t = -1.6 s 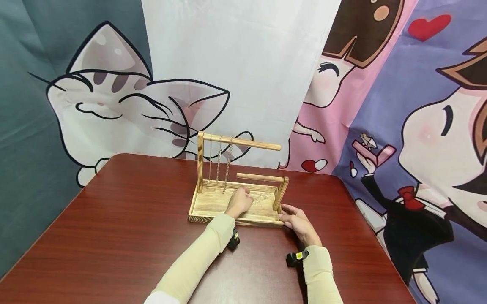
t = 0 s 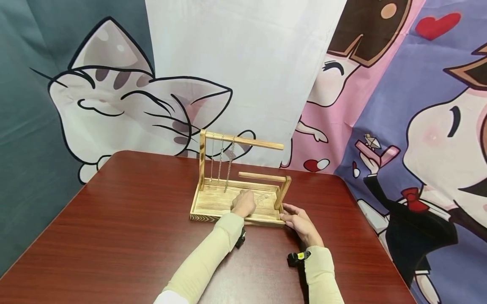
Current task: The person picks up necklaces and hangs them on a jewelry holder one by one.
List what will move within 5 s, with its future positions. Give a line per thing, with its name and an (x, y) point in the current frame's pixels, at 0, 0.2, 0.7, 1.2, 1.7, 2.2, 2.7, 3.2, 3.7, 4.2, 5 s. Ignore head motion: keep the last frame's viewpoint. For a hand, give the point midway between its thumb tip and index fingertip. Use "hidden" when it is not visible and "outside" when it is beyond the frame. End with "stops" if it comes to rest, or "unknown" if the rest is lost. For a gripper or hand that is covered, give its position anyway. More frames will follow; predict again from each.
thin silver chain necklace: (261, 198) (261, 198) (260, 199) (255, 200) (250, 200) (246, 199) (245, 199) (242, 199) (234, 197) (227, 190) (219, 175)
left hand: (251, 202) (253, 206) (250, 207) (238, 199) (233, 200) (220, 206) (224, 202) (228, 197) (231, 186) (230, 175) (222, 155)

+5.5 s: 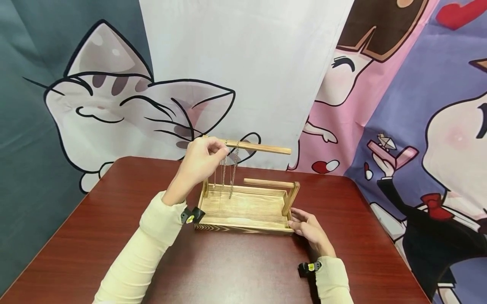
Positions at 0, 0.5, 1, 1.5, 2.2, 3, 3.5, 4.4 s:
thin silver chain necklace: (221, 179) (226, 166) (232, 160) (237, 160) (254, 159) (271, 162) (279, 163) (284, 166)
left hand: (226, 150) (230, 140) (233, 135) (238, 133) (255, 138) (275, 139) (284, 141) (288, 145)

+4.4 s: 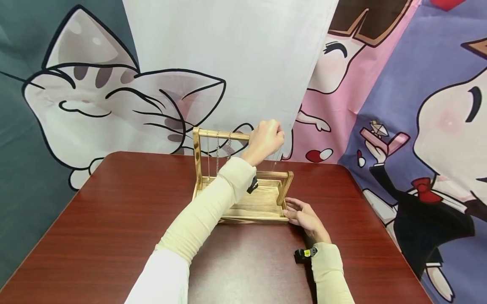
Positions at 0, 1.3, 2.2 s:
thin silver chain necklace: (277, 157) (244, 154) (237, 158)
left hand: (280, 135) (244, 128) (235, 133)

